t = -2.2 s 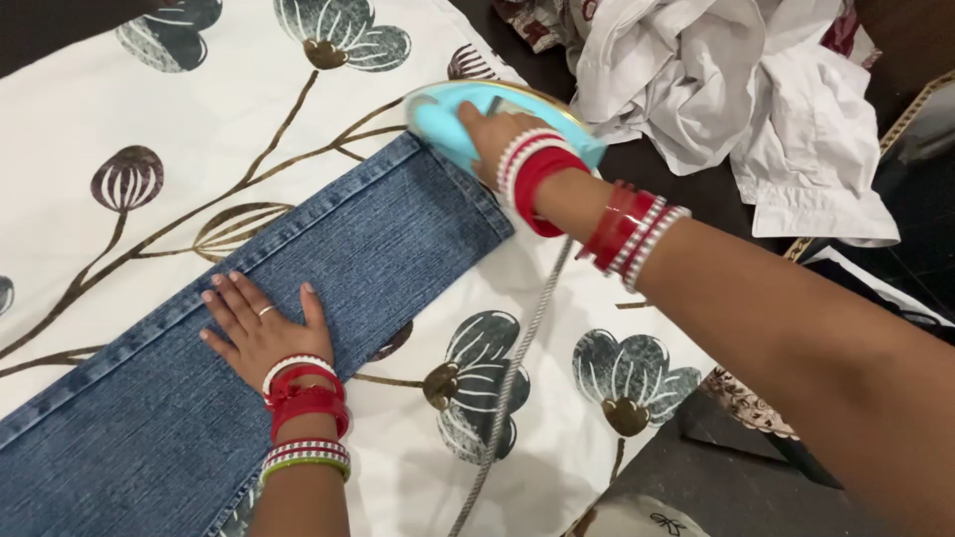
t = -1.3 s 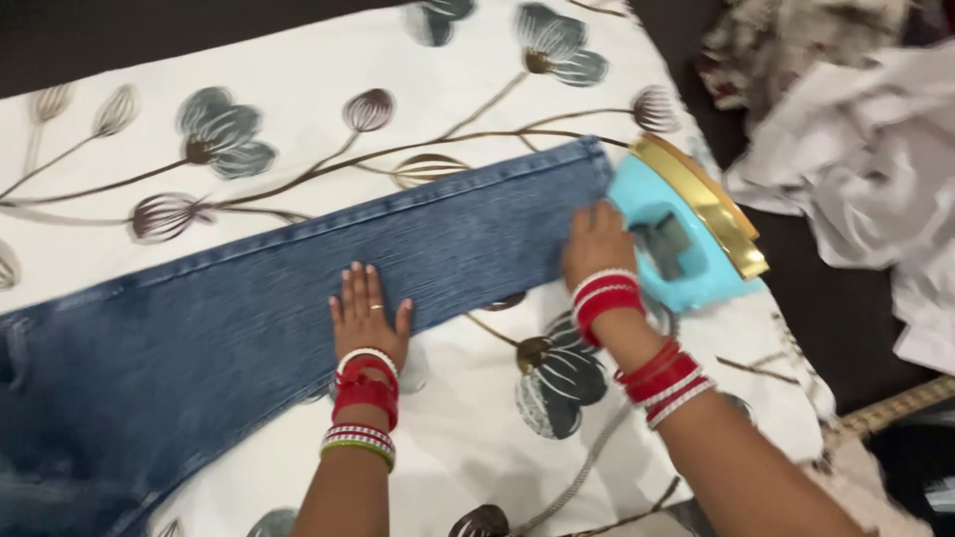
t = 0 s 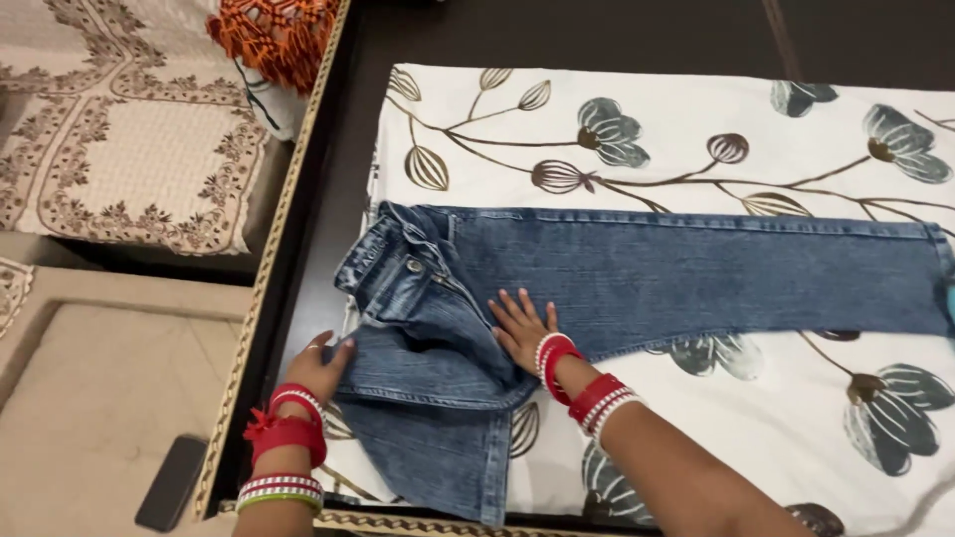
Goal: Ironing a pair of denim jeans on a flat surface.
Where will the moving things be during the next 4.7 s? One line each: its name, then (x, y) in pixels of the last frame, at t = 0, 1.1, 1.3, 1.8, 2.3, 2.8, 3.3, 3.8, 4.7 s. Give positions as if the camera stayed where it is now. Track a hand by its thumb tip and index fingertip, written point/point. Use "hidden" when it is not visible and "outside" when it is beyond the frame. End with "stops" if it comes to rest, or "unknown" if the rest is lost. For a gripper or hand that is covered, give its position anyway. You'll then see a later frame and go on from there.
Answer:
turquoise clothes iron: (949, 301) (949, 301) (949, 301) (949, 301) (949, 301) (949, 301) (949, 301) (949, 301) outside
blue denim jeans: (552, 291) (563, 312) (553, 315) (530, 316) (548, 310) (535, 308) stops
left hand: (351, 341)/(326, 327) (359, 392)/(327, 406) (319, 425)/(284, 440) (465, 306)/(449, 265) (440, 290)/(418, 284) (492, 286)/(476, 267) (447, 282)/(420, 260) (451, 282)/(423, 259) (634, 306)/(611, 266)
right hand: (494, 333)/(490, 303) (484, 328)/(485, 293) (474, 339)/(480, 290) (474, 333)/(472, 288) (472, 331)/(472, 284) (483, 338)/(481, 297) (446, 268)/(436, 236) (561, 273)/(581, 240) outside

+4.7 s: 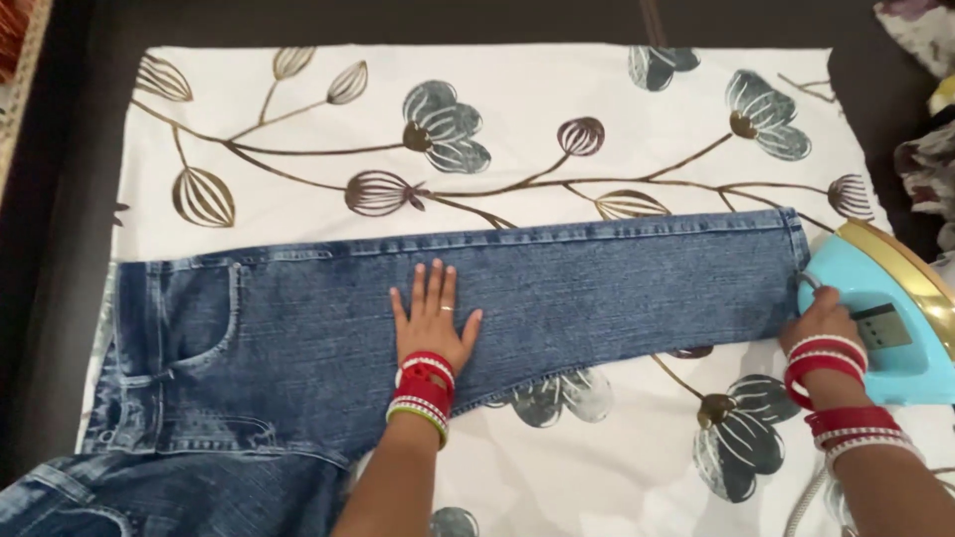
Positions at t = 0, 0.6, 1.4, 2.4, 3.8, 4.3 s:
turquoise clothes iron: (880, 316) (840, 325) (97, 457) (107, 468) (96, 423) (143, 386)
blue denim jeans: (366, 336) (366, 336) (364, 325) (368, 334) (379, 323) (379, 323)
left hand: (479, 312)/(448, 267) (459, 315)/(422, 270) (181, 413)/(104, 417) (131, 421)/(129, 412) (200, 390)/(155, 348) (192, 376)/(147, 351)
right hand: (799, 323)/(827, 298) (843, 298)/(865, 310) (232, 380)/(258, 338) (251, 394)/(243, 366) (275, 359)/(285, 323) (261, 339)/(275, 293)

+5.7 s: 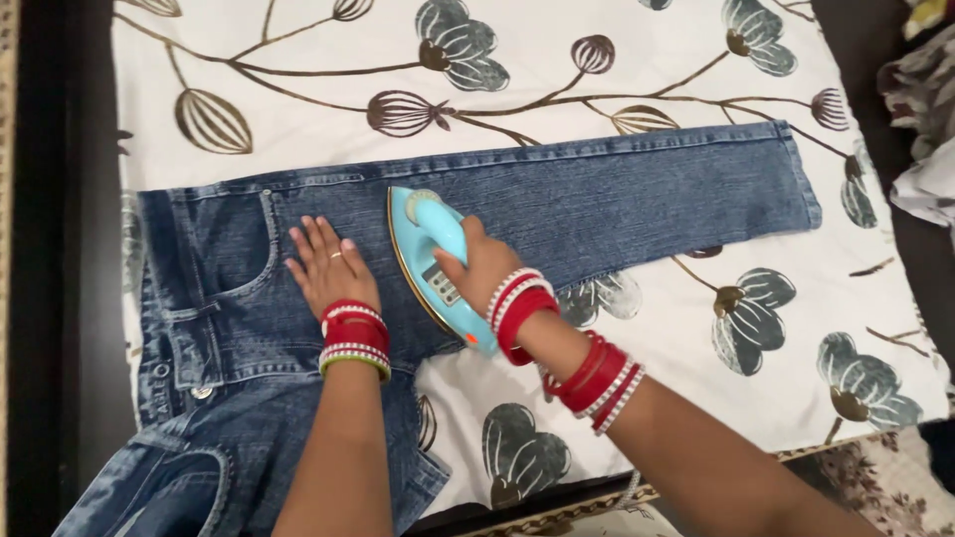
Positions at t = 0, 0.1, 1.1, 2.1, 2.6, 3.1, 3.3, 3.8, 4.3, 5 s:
turquoise clothes iron: (439, 268) (437, 266) (475, 244) (520, 219) (569, 242) (562, 184) (596, 210) (616, 209) (656, 212) (720, 219)
left hand: (346, 243)/(318, 219) (346, 246)/(316, 220) (411, 246)/(382, 216) (449, 238)/(422, 208) (460, 226)/(435, 198) (484, 221)/(461, 192) (494, 224)/(460, 195) (521, 229)/(497, 196) (565, 225)/(524, 189) (567, 235)/(524, 196)
right hand: (435, 256)/(462, 236) (433, 248)/(461, 230) (476, 227)/(500, 217) (516, 214)/(516, 154) (564, 240)/(569, 180) (557, 171)/(564, 116) (592, 200)/(593, 143) (618, 199)/(629, 144) (666, 207)/(678, 151) (724, 211)/(727, 157)

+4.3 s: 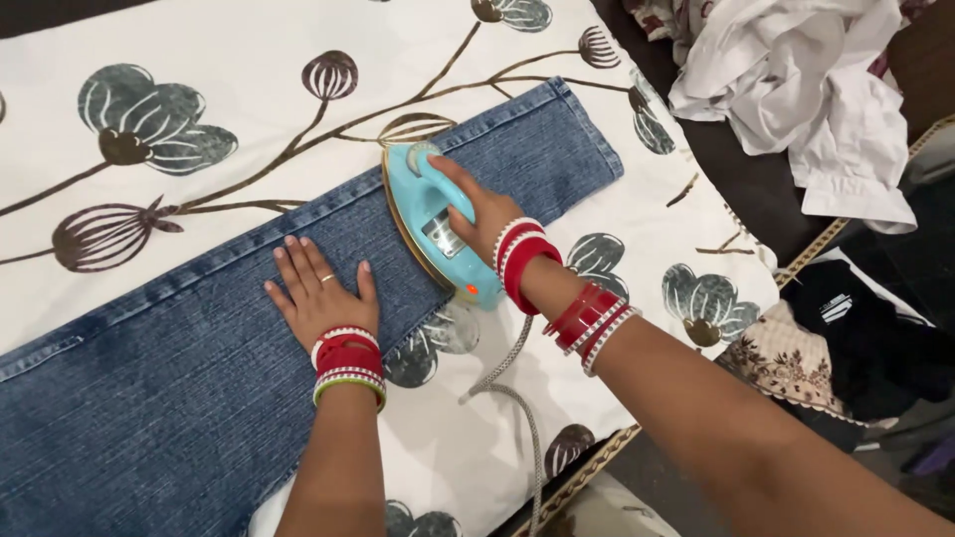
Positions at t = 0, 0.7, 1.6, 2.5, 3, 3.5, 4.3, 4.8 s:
turquoise clothes iron: (440, 224) (486, 213) (501, 198) (510, 131) (536, 145) (553, 131) (682, 169) (641, 199)
left hand: (362, 263)/(299, 240) (369, 273)/(302, 249) (453, 199)/(408, 180) (457, 198)/(406, 178) (457, 200)/(404, 178) (457, 200)/(404, 179) (454, 204)/(399, 180) (431, 258)/(384, 224)
right hand: (451, 214)/(433, 154) (512, 195)/(492, 140) (534, 181)/(528, 123) (545, 102)/(545, 47) (576, 125)/(576, 69) (594, 105)/(598, 53) (692, 187)/(644, 149) (618, 241)/(595, 214)

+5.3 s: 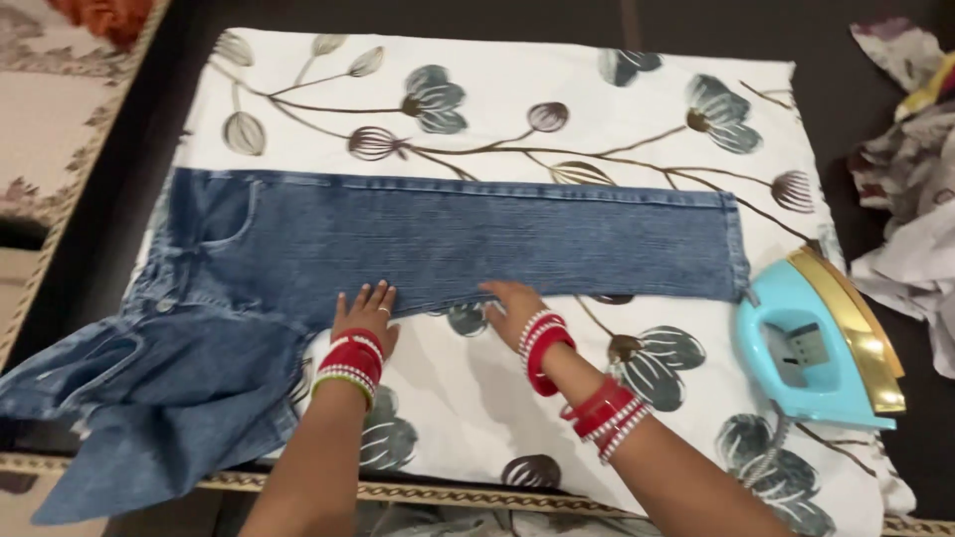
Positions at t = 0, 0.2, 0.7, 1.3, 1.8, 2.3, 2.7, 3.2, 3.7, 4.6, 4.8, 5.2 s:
blue denim jeans: (351, 261) (351, 261) (354, 266) (338, 282) (378, 269) (403, 268) (409, 245) (409, 269) (388, 262) (387, 249) (406, 262) (397, 266)
left hand: (400, 325)/(391, 284) (339, 321)/(333, 290) (106, 352)/(51, 353) outside (157, 276)/(117, 262) (195, 239)/(171, 176) (231, 240)/(244, 209) (189, 195)/(186, 181) (152, 213)/(124, 194) (334, 262)/(339, 233) (295, 239)/(268, 200) (320, 244)/(289, 206)
right hand: (487, 306)/(483, 285) (380, 326)/(377, 311) (217, 492)/(186, 430) (284, 277)/(278, 265) (285, 314)/(295, 292) (294, 248)/(357, 193) (489, 142)/(501, 125) (629, 268)/(630, 257) (375, 277)/(372, 237) (331, 311)/(331, 279) (440, 258)/(460, 232) (440, 287)/(472, 259)

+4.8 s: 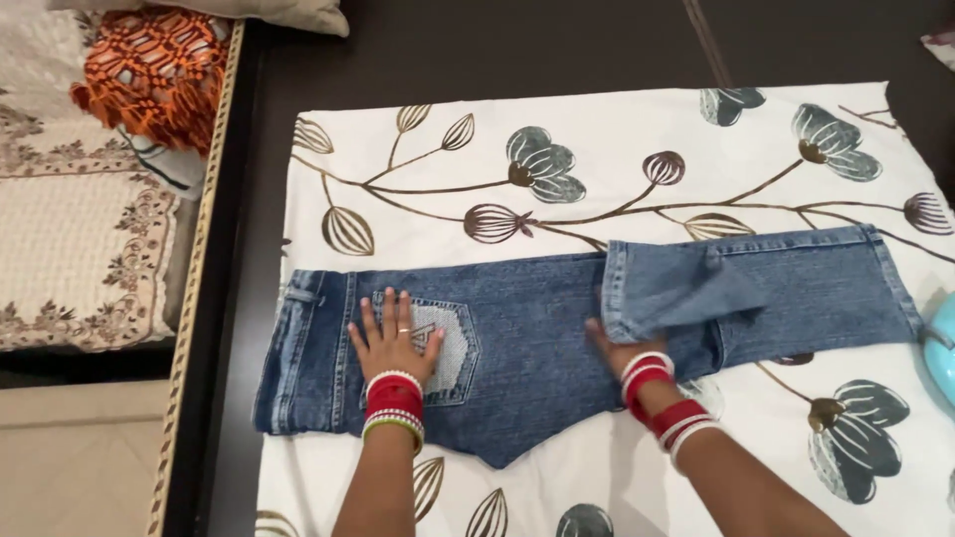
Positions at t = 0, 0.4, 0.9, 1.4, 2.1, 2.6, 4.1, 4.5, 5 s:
blue denim jeans: (552, 336) (536, 338) (544, 326) (570, 320) (582, 322) (562, 328) (541, 334) stops
left hand: (439, 330)/(401, 292) (461, 330)/(418, 293) (602, 376)/(548, 308) (667, 365)/(595, 281) (698, 341)/(656, 285) (693, 338)/(665, 284) (600, 304)/(568, 267) (599, 316)/(560, 276) (482, 437)/(446, 401)
right hand: (589, 326)/(599, 294) (584, 354)/(610, 319) (704, 330)/(726, 306) (832, 318)/(815, 309) (769, 275)/(751, 247) (726, 249)/(718, 235) (632, 331)/(619, 291) (768, 274)/(801, 254) (596, 343)/(588, 297)

